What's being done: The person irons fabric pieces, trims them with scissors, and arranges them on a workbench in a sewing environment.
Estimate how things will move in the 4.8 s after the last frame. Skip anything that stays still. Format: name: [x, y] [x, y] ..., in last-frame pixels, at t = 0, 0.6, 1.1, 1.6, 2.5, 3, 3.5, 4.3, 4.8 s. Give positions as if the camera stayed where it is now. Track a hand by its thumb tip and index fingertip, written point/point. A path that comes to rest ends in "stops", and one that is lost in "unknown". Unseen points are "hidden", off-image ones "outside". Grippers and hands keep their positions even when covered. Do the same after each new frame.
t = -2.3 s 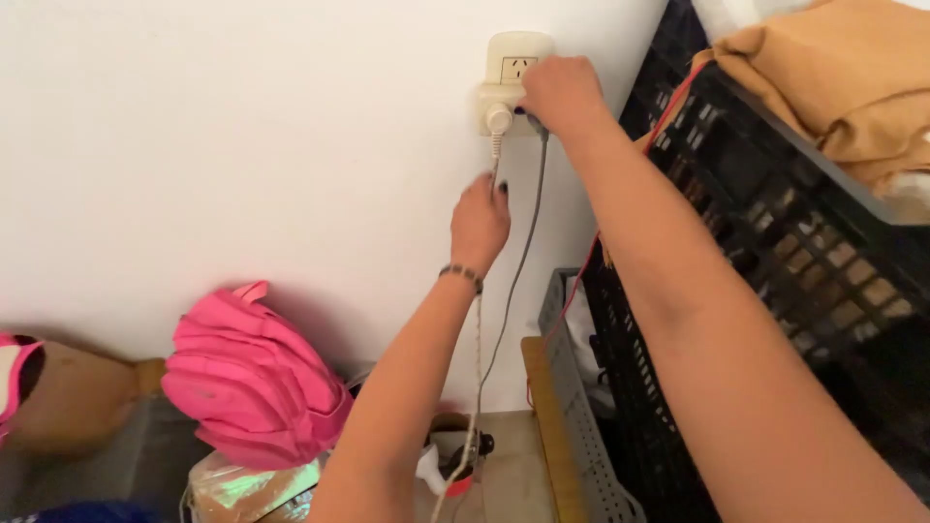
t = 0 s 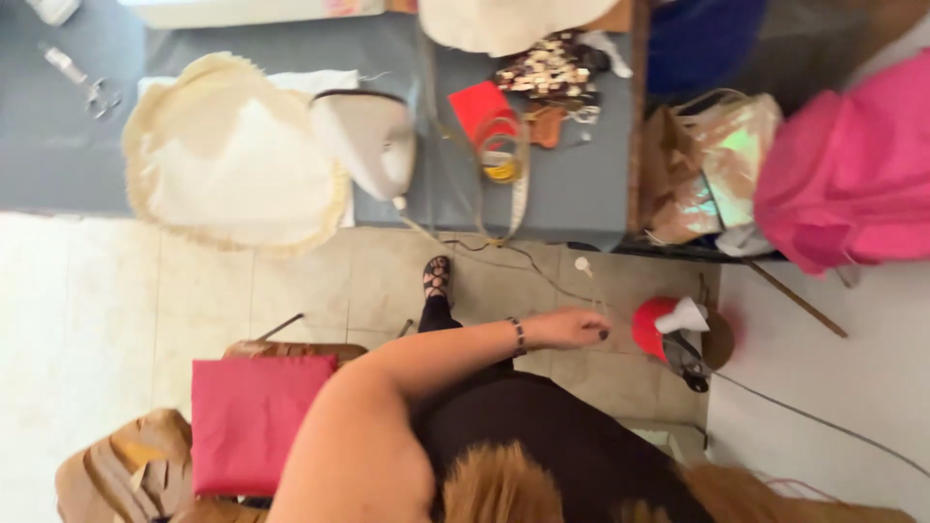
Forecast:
round cream fabric with ruffled edge: [237, 154] [237, 154] [265, 160] outside [197, 133] [233, 141] [179, 134] [179, 134] [248, 158]
silver scissors: [81, 80] [81, 80] [81, 80] [81, 80] [81, 80] [92, 112] [100, 139] [217, 240] [336, 280]
left hand: [602, 334]/[607, 330] [251, 229]/[262, 215] [186, 109]/[176, 93] outside [127, 238]/[120, 221] unknown
right hand: [862, 346]/[865, 348] [383, 278]/[377, 275] [293, 110]/[291, 104] outside [245, 201]/[237, 201] [279, 171]/[303, 171] [220, 191]/[232, 180] [185, 268]/[188, 249] [307, 303]/[321, 306]

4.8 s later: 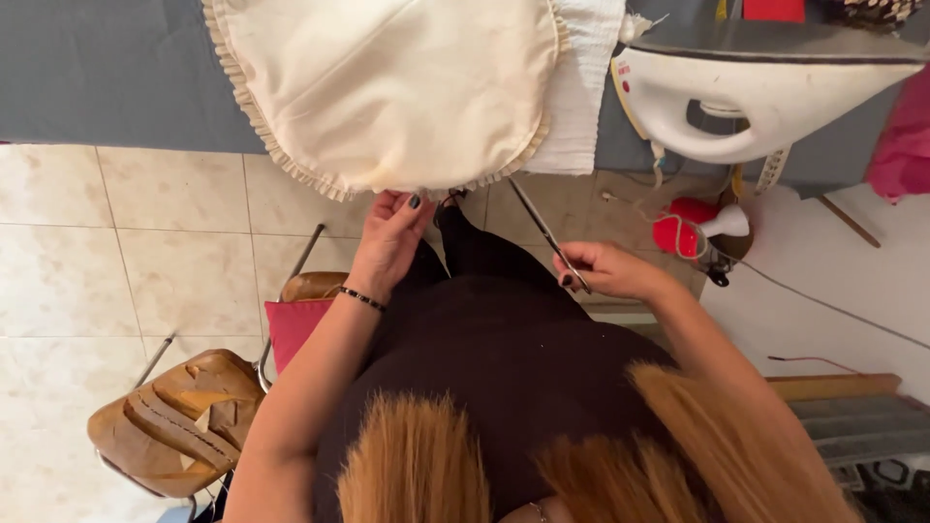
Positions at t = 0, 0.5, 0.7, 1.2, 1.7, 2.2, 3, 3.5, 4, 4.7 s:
round cream fabric with ruffled edge: [384, 58] [388, 77] [387, 78] stops
silver scissors: [552, 241] [508, 268] [495, 267] [489, 263] [490, 264] [489, 264] [491, 265] [543, 267] [543, 167] [504, 267]
left hand: [417, 197]/[408, 188] [450, 202]/[439, 192] [455, 206]/[443, 197] [458, 203]/[452, 209] [458, 205]/[453, 214] [457, 203]/[453, 211] [457, 202]/[450, 212] [447, 196]/[443, 205] [433, 194]/[428, 203] [450, 195]/[446, 217]
right hand: [553, 280]/[560, 280] [502, 296]/[513, 304] [484, 301]/[497, 301] [474, 288]/[484, 294] [471, 286]/[483, 291] [471, 287]/[484, 291] [473, 284]/[486, 290] [515, 288]/[526, 285] [496, 183]/[502, 184] [494, 297]/[512, 298]

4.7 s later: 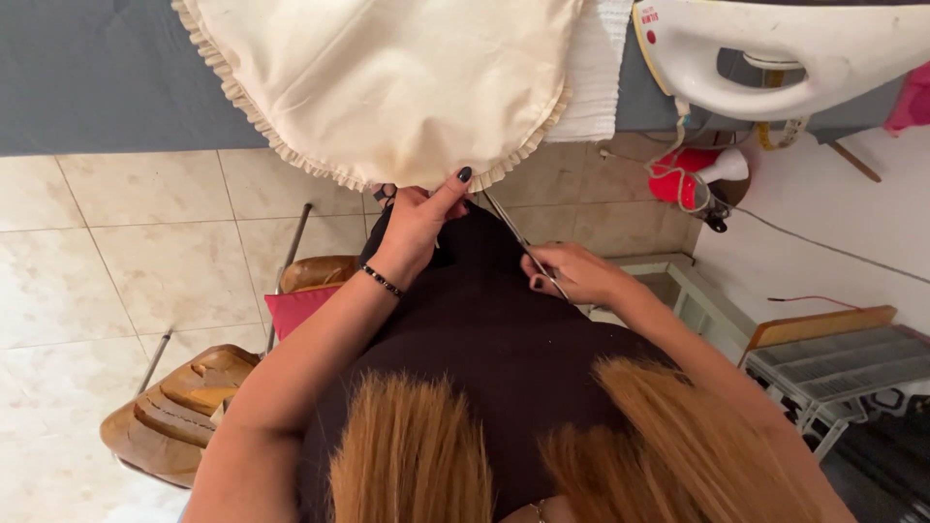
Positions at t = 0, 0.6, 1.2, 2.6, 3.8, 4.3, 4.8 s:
silver scissors: [525, 245] [502, 225] [501, 225] [491, 226] stops
left hand: [467, 175]/[462, 199] [475, 180]/[468, 199] [485, 193]/[470, 201] [481, 186]/[468, 191] [481, 177]/[469, 175] [477, 176]/[464, 170] [471, 183]/[462, 174]
right hand: [521, 281]/[536, 278] [500, 250]/[502, 260] [496, 256]/[499, 260] [482, 254]/[486, 253] [479, 252]/[480, 251] [479, 253]/[482, 254] [476, 251]/[486, 255]

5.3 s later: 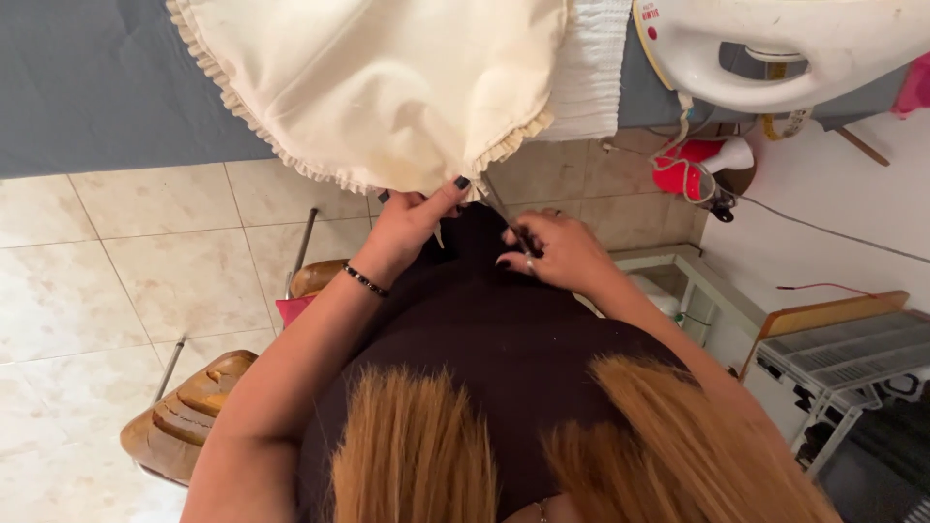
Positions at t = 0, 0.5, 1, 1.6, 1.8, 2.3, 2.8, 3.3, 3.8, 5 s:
round cream fabric with ruffled edge: [372, 58] [363, 50] outside [251, 42] [336, 19] outside outside outside outside outside
silver scissors: [516, 232] [495, 241] [509, 93] outside [685, 31] [614, 118] [538, 129] outside stops
left hand: [466, 183]/[452, 214] [446, 194]/[443, 208] [371, 190]/[346, 153] outside outside [550, 54]/outside [517, 83]/outside outside outside outside
right hand: [502, 262]/[513, 241] [499, 202]/[507, 172] [481, 146]/[509, 141] outside/[643, 34] [617, 87]/[622, 37] [594, 160]/[592, 156] [539, 163]/[546, 135] [435, 4]/outside outside [496, 136]/[538, 60]

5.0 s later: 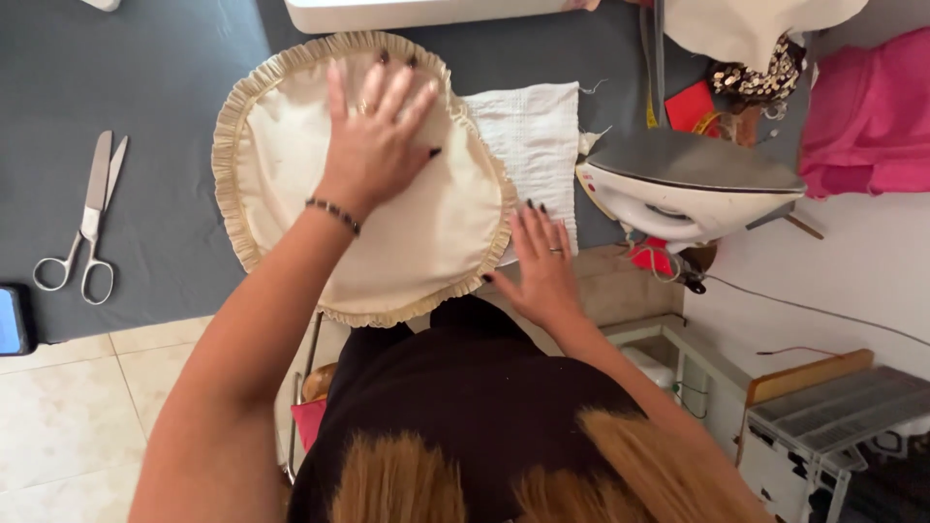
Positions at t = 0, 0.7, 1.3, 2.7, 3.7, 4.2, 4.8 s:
round cream fabric with ruffled edge: [363, 179] [359, 207] [373, 197] [443, 224] [494, 235] [468, 225] [427, 217]
white clothes iron: [683, 189] [683, 189] [683, 189] [683, 189] [683, 189] [674, 168] [517, 237]
left hand: [437, 150]/[435, 84] [342, 175]/[319, 129] [251, 100]/[212, 60] [421, 345]/[424, 338] [388, 235]/[390, 221] [449, 161]/[427, 168] [421, 163]/[414, 155]
right hand: [486, 268]/[512, 213] [432, 160]/[448, 111] [457, 90]/[467, 57] [564, 274]/[547, 273] [601, 278]/[601, 276] [672, 216]/[687, 201] [522, 240]/[527, 196]

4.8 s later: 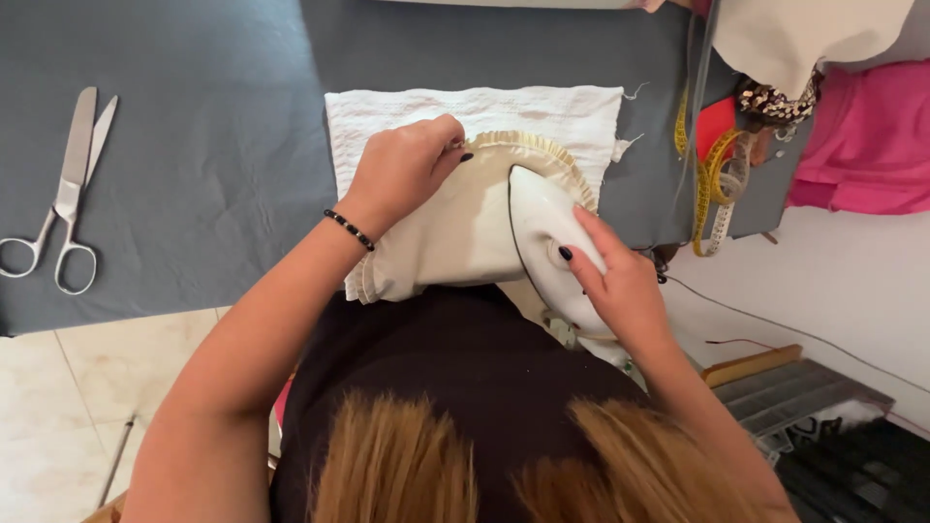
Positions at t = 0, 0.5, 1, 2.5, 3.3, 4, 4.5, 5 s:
round cream fabric with ruffled edge: [468, 218] [456, 216] [455, 216] [453, 220] [486, 214] [507, 220] [503, 214] [524, 233]
white clothes iron: [559, 247] [534, 239] [530, 230] [518, 241] [635, 265] [668, 199] [659, 169] [657, 178]
left hand: [457, 153]/[451, 144] [440, 174]/[429, 147] [408, 203]/[400, 179] [387, 226]/[379, 207] [435, 227]/[429, 225] [425, 153]/[411, 127] [444, 180]/[438, 149] [458, 232]/[471, 217]
right hand: [567, 252]/[573, 205] [538, 242]/[545, 196] [535, 238]/[542, 190] [519, 245]/[522, 199] [678, 276]/[670, 268] [688, 200]/[706, 191] [679, 168]/[697, 157] [677, 177]/[692, 165]

